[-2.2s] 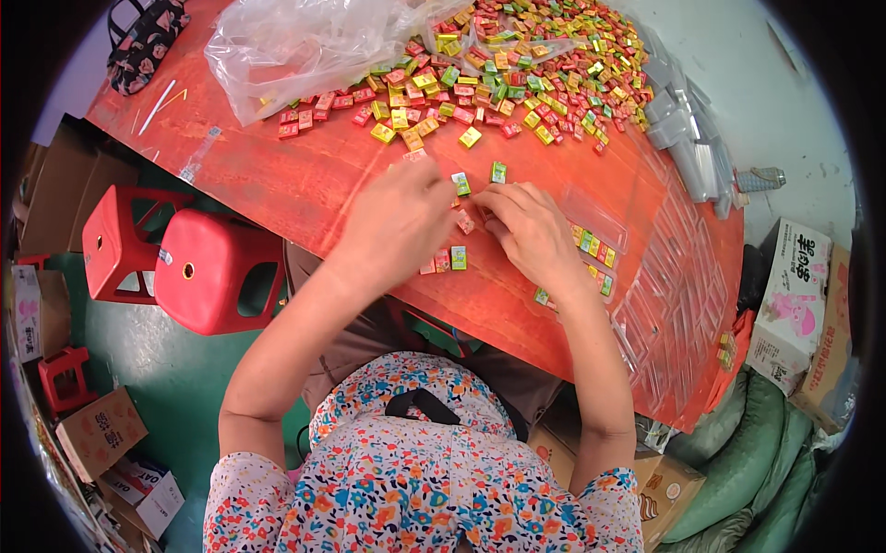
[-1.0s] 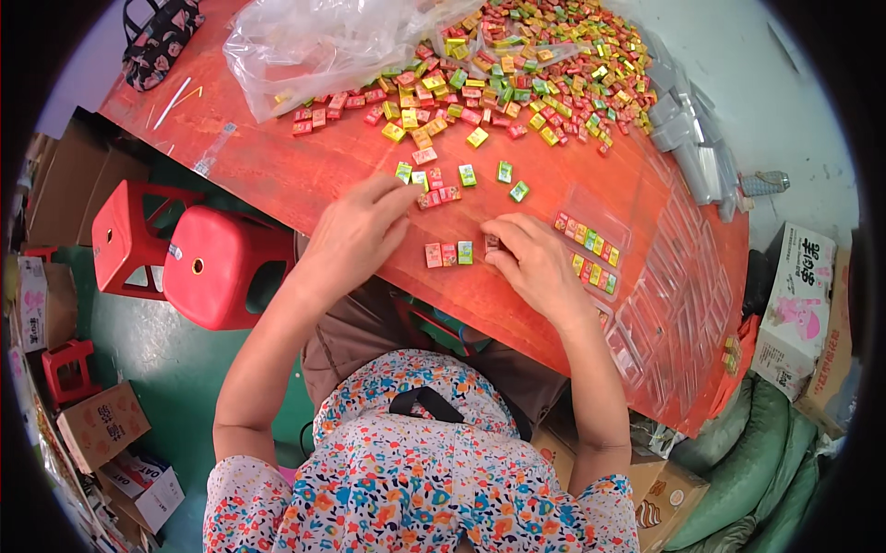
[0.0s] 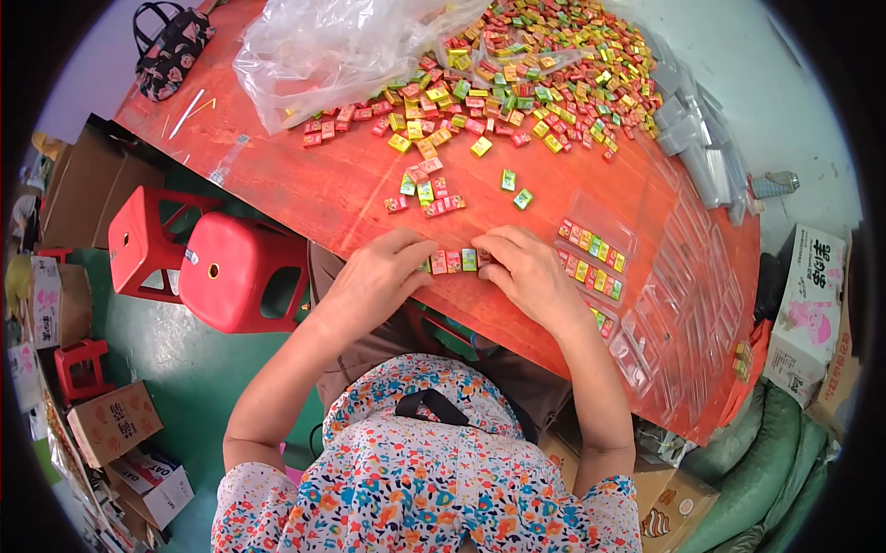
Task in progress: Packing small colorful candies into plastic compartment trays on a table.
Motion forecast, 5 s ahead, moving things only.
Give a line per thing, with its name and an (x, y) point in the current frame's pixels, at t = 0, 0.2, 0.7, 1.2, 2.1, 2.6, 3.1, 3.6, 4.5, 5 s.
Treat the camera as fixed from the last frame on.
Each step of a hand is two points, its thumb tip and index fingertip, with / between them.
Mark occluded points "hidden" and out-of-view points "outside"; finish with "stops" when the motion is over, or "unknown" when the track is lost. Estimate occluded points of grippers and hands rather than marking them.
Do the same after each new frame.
green and blue candy: (469, 260) (469, 260) (469, 260) (469, 260) (472, 259) (585, 232) (614, 225) hidden hidden hidden
red wrapped candy: (454, 261) (454, 261) (454, 261) (454, 261) (459, 261) (576, 229) (607, 221) hidden hidden hidden
pink wrapped candy: (439, 261) (439, 261) (439, 261) (439, 261) (447, 261) (566, 225) (600, 215) hidden hidden hidden
green wrapped candy: (425, 264) (425, 262) (425, 262) (425, 262) (432, 261) (551, 221) (587, 208) hidden hidden hidden
pink wrapped candy: (483, 257) (485, 257) (485, 257) (485, 257) (485, 259) (598, 237) (623, 231) hidden hidden hidden
orange wrapped candy: hidden hidden hidden (494, 154) hidden hidden (627, 235) hidden hidden hidden
left hand: (426, 279)/(432, 246) (414, 259)/(414, 224) (417, 140)/(421, 128) (391, 264)/(399, 227) (430, 276)/(429, 244) (546, 232)/(548, 210) (570, 222)/(584, 192) (564, 264)/(578, 196) (551, 266)/(568, 191) (520, 251)/(544, 181)
right hand: (487, 267)/(480, 239) (493, 232)/(493, 204) (454, 144)/(438, 129) (491, 168)/(496, 149) (484, 272)/(478, 240) (587, 245)/(592, 225) (616, 243)/(626, 223) (581, 259)/(604, 216) unknown

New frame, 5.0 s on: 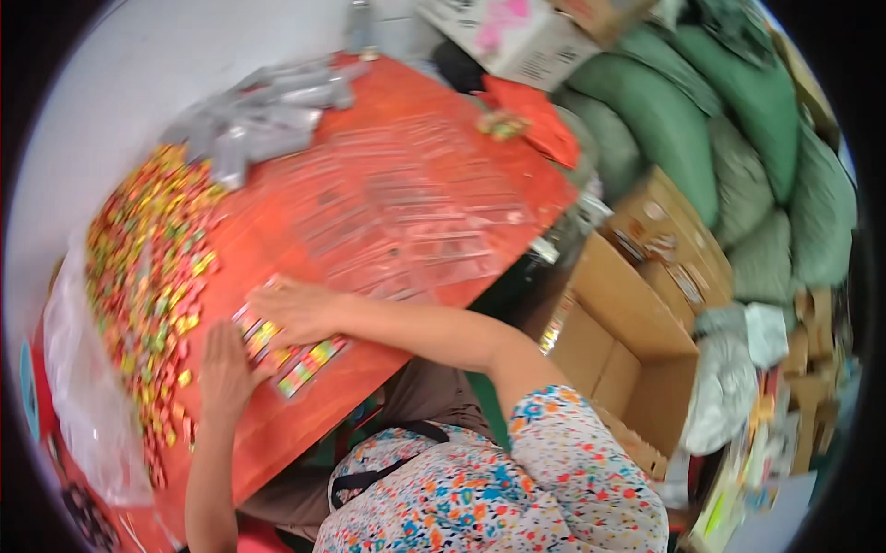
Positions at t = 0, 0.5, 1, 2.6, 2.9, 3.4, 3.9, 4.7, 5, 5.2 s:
clear candy tray: (310, 365) (310, 365) (310, 365) (310, 365) (310, 365) (300, 404) (279, 386) (249, 374) (251, 373) (230, 351)
clear candy tray: (287, 354) (287, 354) (287, 354) (287, 354) (287, 354) (287, 354) (270, 364) (246, 379) (248, 379) (229, 356)
clear candy tray: (266, 336) (266, 336) (266, 336) (266, 336) (266, 336) (266, 336) (266, 336) (252, 379) (255, 379) (234, 356)
left hand: (274, 369)/(228, 323) (270, 358)/(231, 315) (281, 360)/(238, 314) (289, 353)/(257, 337) unknown
right hand: (271, 349)/(248, 307) (267, 346)/(251, 305) (287, 336)/(259, 299) (320, 324)/(304, 296) (312, 321)/(293, 292) (333, 375)/(332, 347) (314, 359)/(314, 326) (278, 340)/(281, 302) (275, 341)/(284, 306) (252, 318)/(264, 284)

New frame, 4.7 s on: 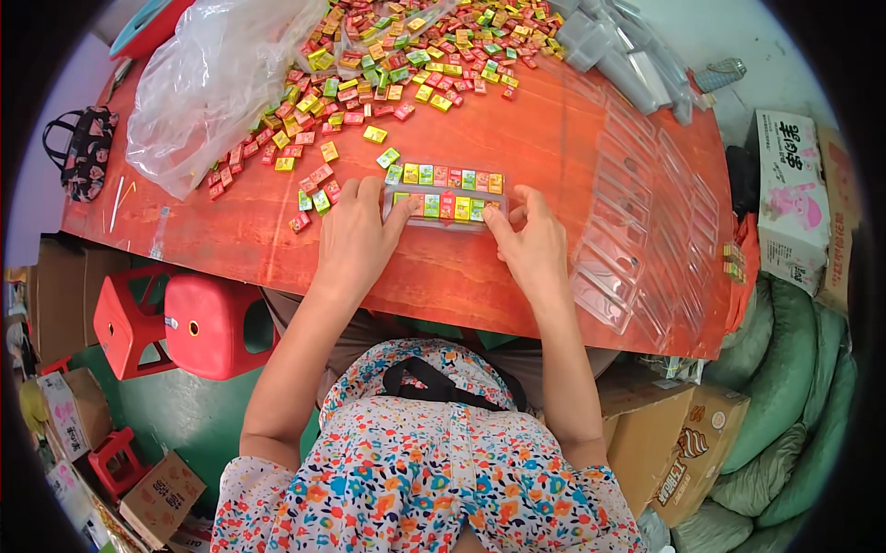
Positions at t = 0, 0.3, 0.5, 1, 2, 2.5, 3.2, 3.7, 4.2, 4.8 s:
clear candy tray: (443, 207) (453, 212) (448, 170) (459, 172) (722, 309) (720, 289) (724, 288) stops
clear candy tray: (443, 212) (453, 216) (449, 175) (480, 175) (721, 310) (718, 290) hidden hidden hidden hidden
clear candy tray: (443, 216) (453, 221) (448, 179) (463, 178) (716, 311) (713, 292) hidden hidden hidden hidden
clear candy tray: (451, 177) (451, 177) (451, 177) (470, 181) (720, 313) (717, 292) hidden hidden hidden hidden
left hand: (405, 202)/(374, 190) (419, 202)/(397, 196) (421, 161)/(390, 146) (421, 184)/(431, 158) (455, 350)/(482, 346) (474, 353)/(503, 349) (493, 354)/(507, 342) (379, 121)/(350, 69) (432, 190)/(440, 144) (373, 253)/(338, 192)
right hand: (490, 209)/(521, 185) (499, 212)/(521, 191) (494, 170)/(519, 155) (473, 168)/(489, 162) (731, 313)/(731, 307) (732, 288)/(728, 287) (739, 253)/(690, 277) (689, 397)/(665, 399) (496, 276)/(498, 283) (426, 247)/(416, 224)

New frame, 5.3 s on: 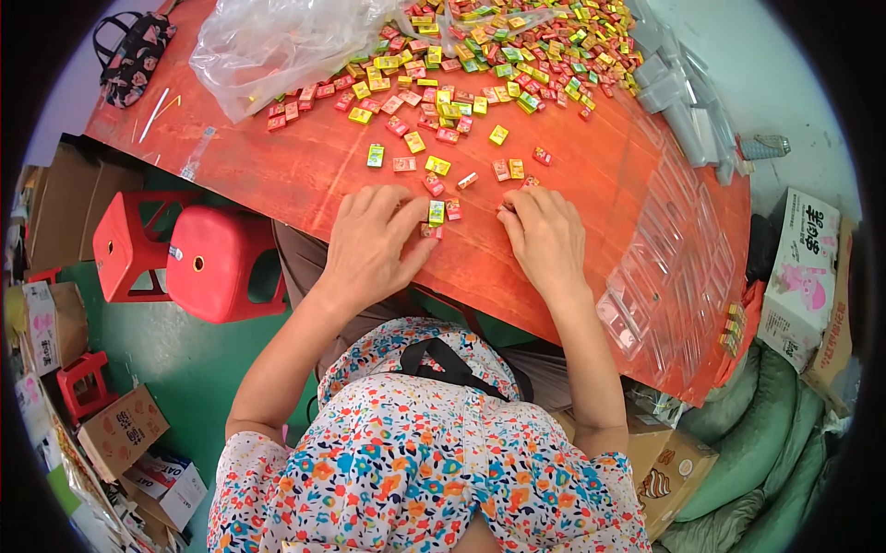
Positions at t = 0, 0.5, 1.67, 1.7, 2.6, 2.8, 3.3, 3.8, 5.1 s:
orange wrapped candy: (516, 169) (516, 169) (516, 169) (516, 169) (516, 169) (516, 169) (516, 169) (513, 191) (494, 217)
left hand: (424, 236)/(425, 191) (430, 224)/(432, 199) (409, 223)/(422, 198) (405, 222)/(419, 196) (409, 247)/(406, 197) (409, 249)/(404, 194) (412, 253)/(408, 198) (409, 251)/(403, 198) (419, 234)/(430, 194)
right hand: (506, 216)/(509, 199) (478, 231)/(477, 216) (500, 213)/(507, 200) (505, 213)/(512, 198) (498, 234)/(500, 199) (493, 233)/(499, 199) (499, 226)/(504, 202) (520, 200)/(518, 179) (494, 235)/(493, 196)

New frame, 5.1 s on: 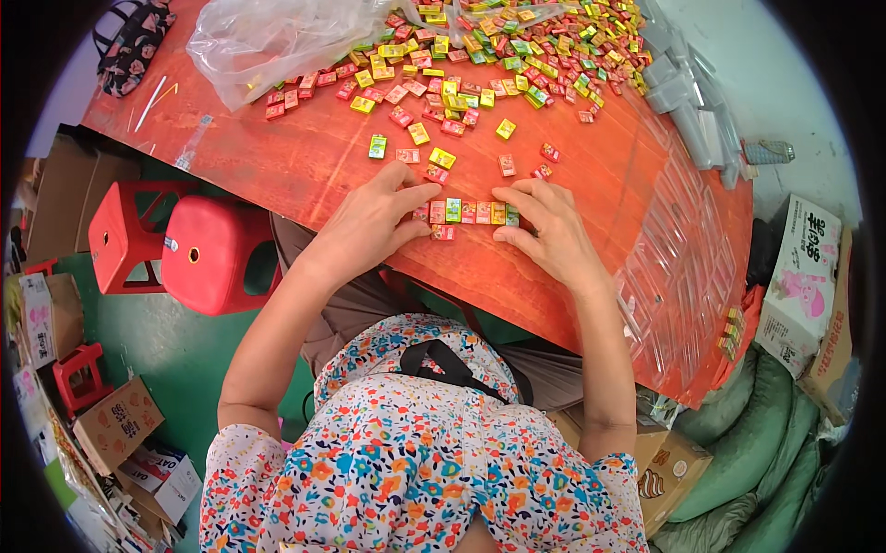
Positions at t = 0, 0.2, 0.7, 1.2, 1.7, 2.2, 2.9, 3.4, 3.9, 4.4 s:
clear candy tray: hidden hidden hidden hidden hidden hidden (612, 321) (612, 321) (595, 314) (588, 314)
empty clear plastic tray: hidden hidden hidden hidden hidden hidden (623, 299) (623, 299) (611, 288) (604, 283)
green wrapped candy: (453, 210) (451, 209) (452, 210) (450, 210) (449, 210) (443, 210) (612, 316) (610, 316) hidden hidden
red wrapped candy: (468, 213) (467, 212) (467, 211) (465, 212) (464, 211) (455, 212) (613, 323) (611, 321) (591, 313) (583, 314)
pink wrapped candy: (483, 213) (481, 212) (482, 212) (479, 213) (478, 212) (466, 212) (615, 328) (613, 328) (601, 324) (588, 320)
orange wrapped candy: (498, 213) (497, 212) (498, 215) (495, 213) (494, 214) (563, 271) (628, 336) (626, 336) (613, 331) (600, 326)
green wrapped candy: (512, 216) (511, 215) (510, 219) (508, 218) (507, 218) hidden hidden (630, 343) (619, 337) (608, 331)
left hand: (421, 229)/(434, 188) (420, 225)/(430, 188) (428, 222)/(430, 196) (426, 222)/(430, 192) (425, 222)/(428, 193) (421, 218)/(429, 191) (596, 315)/(611, 302) (578, 337)/(612, 305) (537, 362)/(586, 300) (532, 362)/(575, 299)
right hand: (498, 232)/(498, 192) (492, 232)/(494, 194) (487, 235)/(491, 195) (490, 234)/(495, 196) (489, 231)/(491, 192) (472, 225)/(477, 198) (611, 341)/(628, 324) (604, 348)/(633, 330) (555, 350)/(596, 316) (624, 275)/(649, 253)

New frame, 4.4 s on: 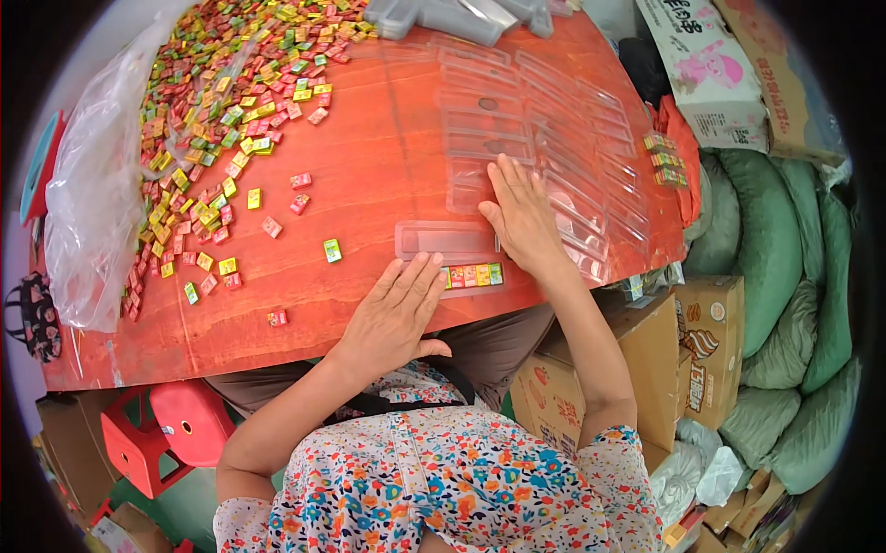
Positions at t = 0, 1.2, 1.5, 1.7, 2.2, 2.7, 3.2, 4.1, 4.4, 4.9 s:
clear candy tray: (454, 278) (408, 302) (392, 310) stops
green wrapped candy: hidden hidden hidden (243, 323) (252, 323) (267, 341) (259, 330) (267, 337) (271, 331) hidden
pink wrapped candy: hidden hidden (254, 341) (254, 341) (254, 341) (261, 338) (268, 332) (279, 323) (279, 323) hidden
left hand: (444, 352)/(436, 271) (273, 271)/(211, 231) (269, 298)/(218, 258) (240, 331)/(221, 302) (263, 343)/(246, 323) (288, 344)/(254, 333) (281, 337)/(262, 311) (275, 346)/(257, 326) (282, 341)/(260, 320) (289, 290)/(277, 279)
right hand: (479, 205)/(492, 164) (261, 255)/(234, 224) (317, 236)/(294, 211) (322, 272)/(304, 252) (323, 310)/(312, 287) (312, 315)/(298, 291) (311, 329)/(304, 308) (328, 305)/(312, 291) (323, 311)/(312, 300) (327, 283)/(310, 273)

